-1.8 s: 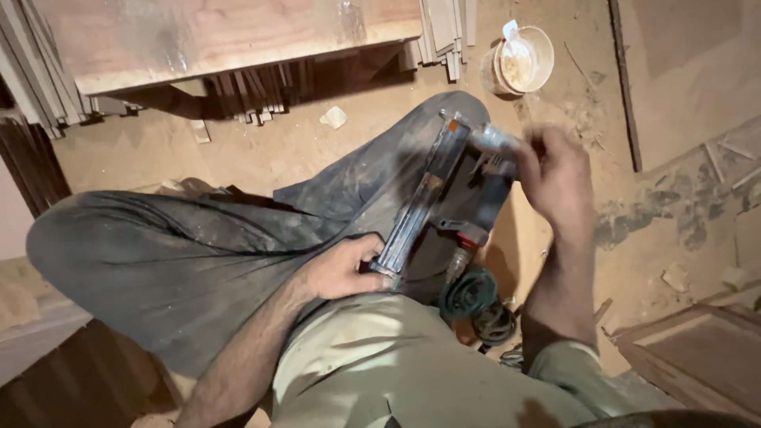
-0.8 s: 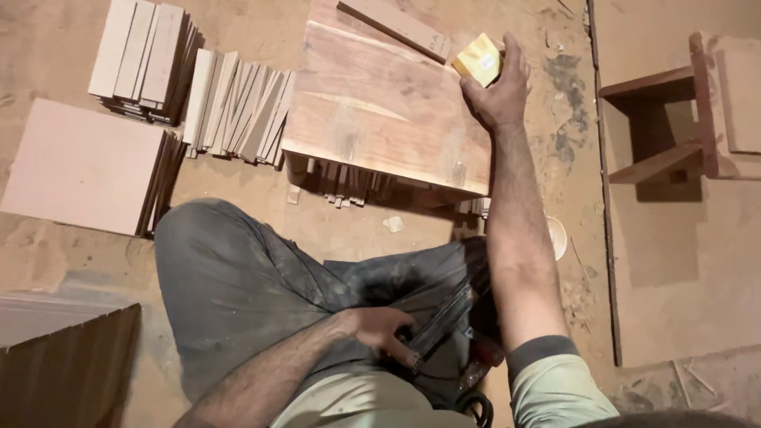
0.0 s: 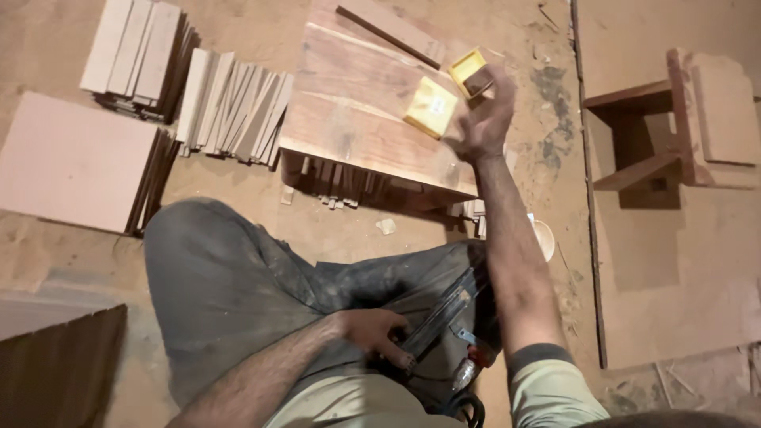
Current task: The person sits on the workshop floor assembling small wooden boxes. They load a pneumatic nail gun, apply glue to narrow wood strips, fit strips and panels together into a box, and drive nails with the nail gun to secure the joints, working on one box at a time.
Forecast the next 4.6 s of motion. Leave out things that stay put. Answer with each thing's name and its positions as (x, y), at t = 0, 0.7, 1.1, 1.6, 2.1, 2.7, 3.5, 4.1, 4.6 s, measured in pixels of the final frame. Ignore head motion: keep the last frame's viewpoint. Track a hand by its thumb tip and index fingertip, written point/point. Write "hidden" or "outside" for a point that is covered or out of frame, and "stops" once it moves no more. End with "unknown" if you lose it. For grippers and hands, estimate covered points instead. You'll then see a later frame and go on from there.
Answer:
yellow nail box lid: (430, 107) (430, 107) (430, 107) (430, 107) (430, 107) (430, 107) (430, 107) (496, 56) (482, 62)
orange strip of nails: hidden hidden hidden hidden (472, 72) (471, 73) (426, 83) (384, 91) (384, 91)
right hand: (465, 117)/(491, 69) (452, 81)/(486, 58) (450, 81)/(483, 61) (452, 82)/(486, 56) (457, 78)/(490, 54) (458, 78)/(489, 55) (447, 69)/(449, 70) (482, 80)/(507, 64) (475, 82)/(494, 69)

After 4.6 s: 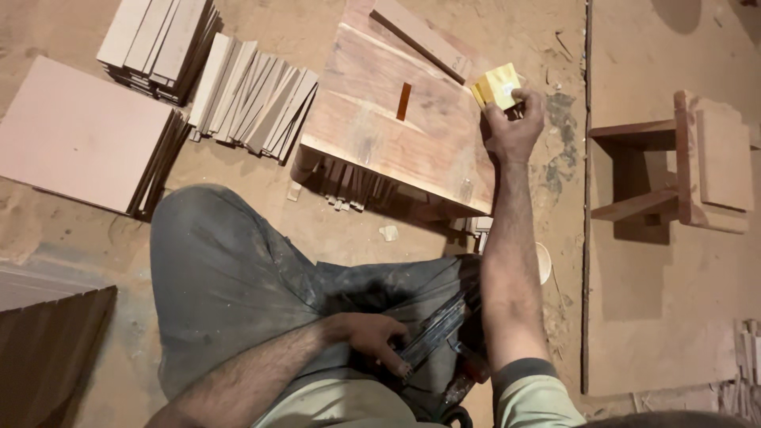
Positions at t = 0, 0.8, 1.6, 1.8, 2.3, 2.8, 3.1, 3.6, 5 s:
pneumatic nail gun: (452, 328) (451, 330) hidden hidden hidden (465, 340) (456, 337) (457, 337) (451, 332)
orange strip of nails: (404, 101) (404, 101) (401, 85) (394, 82) (431, 164) (484, 338) (460, 305) (460, 303) (454, 293)
right hand: (494, 103)/(514, 93) (490, 108)/(507, 96) (398, 84)/(407, 94) (397, 86)/(405, 95) (435, 168)/(436, 167) (496, 337)/(508, 327) (471, 305)/(487, 301) (475, 311)/(496, 297) (477, 299)/(475, 286)

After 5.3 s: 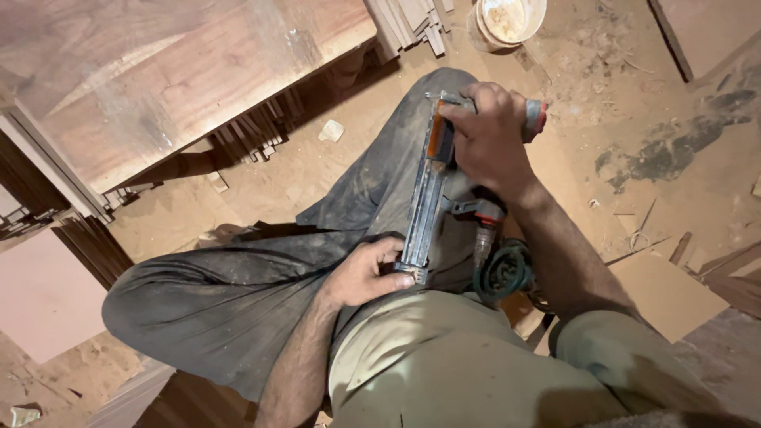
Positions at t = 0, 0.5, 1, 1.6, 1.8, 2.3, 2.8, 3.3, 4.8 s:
pneumatic nail gun: (453, 174) (451, 176) (452, 175) (457, 164) (460, 162) (467, 157) (553, 130) (526, 145) (521, 175)
orange strip of nails: (436, 131) (437, 129) (438, 131) (440, 109) (443, 104) hidden hidden hidden hidden
coiled teal air hose: (505, 272) (505, 272) (505, 272) (505, 272) (505, 272) (505, 272) hidden hidden (562, 273)
left hand: (410, 282)/(415, 258) (411, 290)/(417, 257) (415, 291)/(402, 235) (422, 248)/(396, 194) (427, 235)/(400, 183) (432, 227)/(406, 174) (381, 181)/(362, 150) (225, 181)/(205, 175) (251, 231)/(239, 216)
right hand: (458, 125)/(443, 112) (437, 148)/(442, 115) (439, 146)/(442, 113) (461, 120)/(451, 106) (469, 118)/(456, 97) (476, 127)/(473, 100) (551, 138)/(540, 129) (506, 143)/(506, 130) (560, 313)/(553, 281)

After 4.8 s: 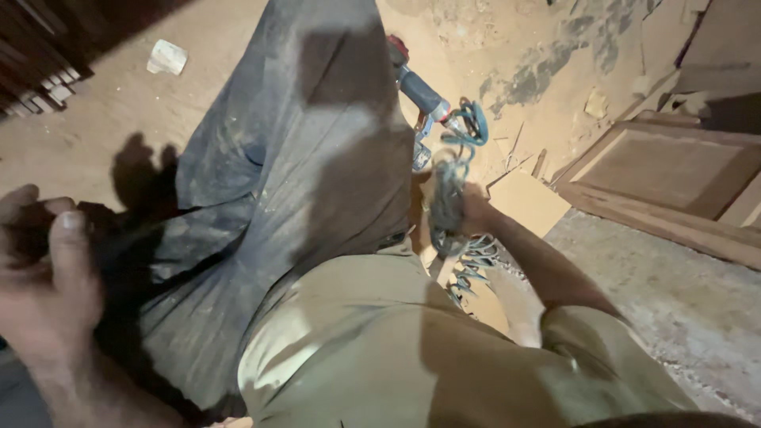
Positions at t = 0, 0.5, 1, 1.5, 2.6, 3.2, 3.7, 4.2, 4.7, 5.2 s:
coiled teal air hose: (452, 196) (497, 251) (510, 252) (447, 206) hidden hidden hidden hidden hidden hidden
left hand: (69, 220)/(39, 200) (103, 215)/(56, 188) (118, 215)/(62, 190) (136, 209)/(84, 188) outside outside outside outside outside outside
right hand: (453, 232)/(444, 205) (542, 292)/(546, 281) (548, 305)/(541, 295) (477, 165)/(474, 150) outside outside outside outside unknown

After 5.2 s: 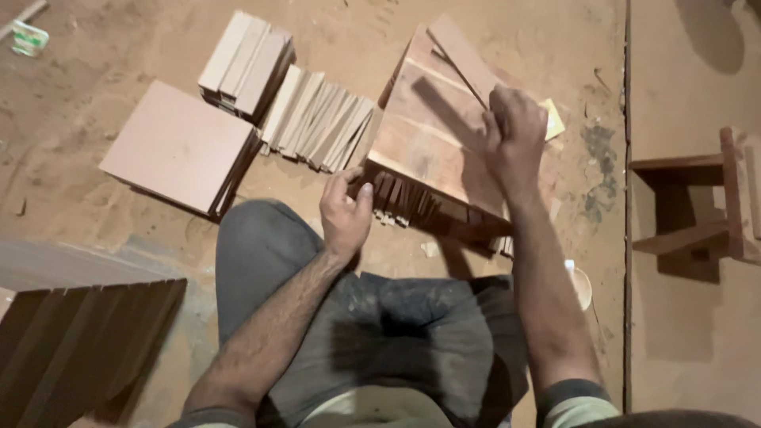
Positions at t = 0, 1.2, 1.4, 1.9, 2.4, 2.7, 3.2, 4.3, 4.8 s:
pair of longer wood strips: (466, 64) (396, 225) (385, 227) (398, 225) (399, 226) (407, 229) (420, 257) (379, 255) (394, 264)
pair of shorter wood strips: hidden hidden hidden hidden (442, 239) (538, 268) (418, 270) (384, 257) (399, 264)
left hand: (367, 189)/(360, 174) (387, 230)/(408, 232) (383, 231)/(399, 226) (391, 223)/(408, 222) (392, 224)/(410, 226) (395, 229)/(416, 229) (415, 264)/(426, 262) (363, 240)/(393, 227) (381, 251)/(409, 242)
right hand: (483, 119)/(489, 96) (423, 268)/(414, 251) (423, 249)/(418, 244) (423, 208)/(426, 213) (444, 253)/(437, 259) (496, 306)/(505, 297) (465, 288)/(461, 276) (386, 297)/(400, 262) (395, 300)/(401, 276)

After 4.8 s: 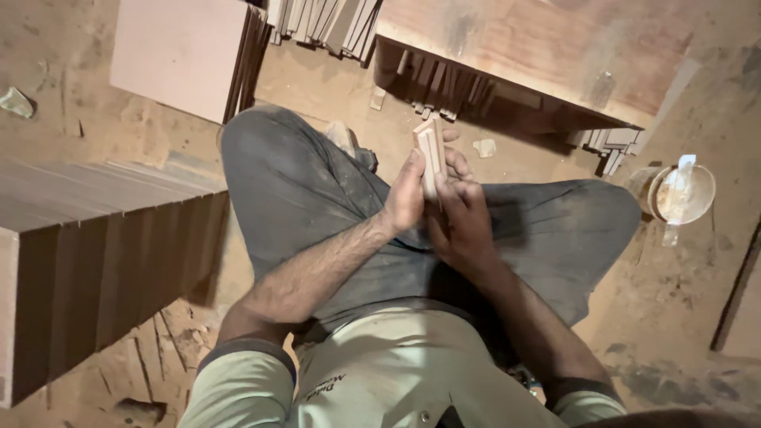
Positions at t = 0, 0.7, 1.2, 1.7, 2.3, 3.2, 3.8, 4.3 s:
pair of longer wood strips: (428, 164) (437, 163) (435, 211) (454, 200) (450, 209) (440, 194) (439, 200) (442, 200)
pair of shorter wood strips: (436, 164) (445, 162) (445, 213) (460, 200) (459, 206) (450, 191) (451, 198) (452, 197)
flat metal glue spreader: (679, 197) (679, 197) (699, 185) (690, 187) (539, 226) (538, 203) (536, 223) (550, 193)
left hand: (413, 149)/(452, 135) (430, 158)/(458, 138) (447, 200)/(464, 191) (457, 213)/(468, 194) (458, 226)/(474, 200) (453, 209)/(469, 190) (454, 204)/(461, 194) (450, 217)/(465, 193)
right hand: (431, 205)/(436, 180) (437, 210)/(442, 181) (672, 191)/(676, 187) (676, 212)/(675, 210) (576, 264)/(548, 227) (559, 234)/(552, 207) (582, 261)/(549, 221) (583, 226)/(567, 194)

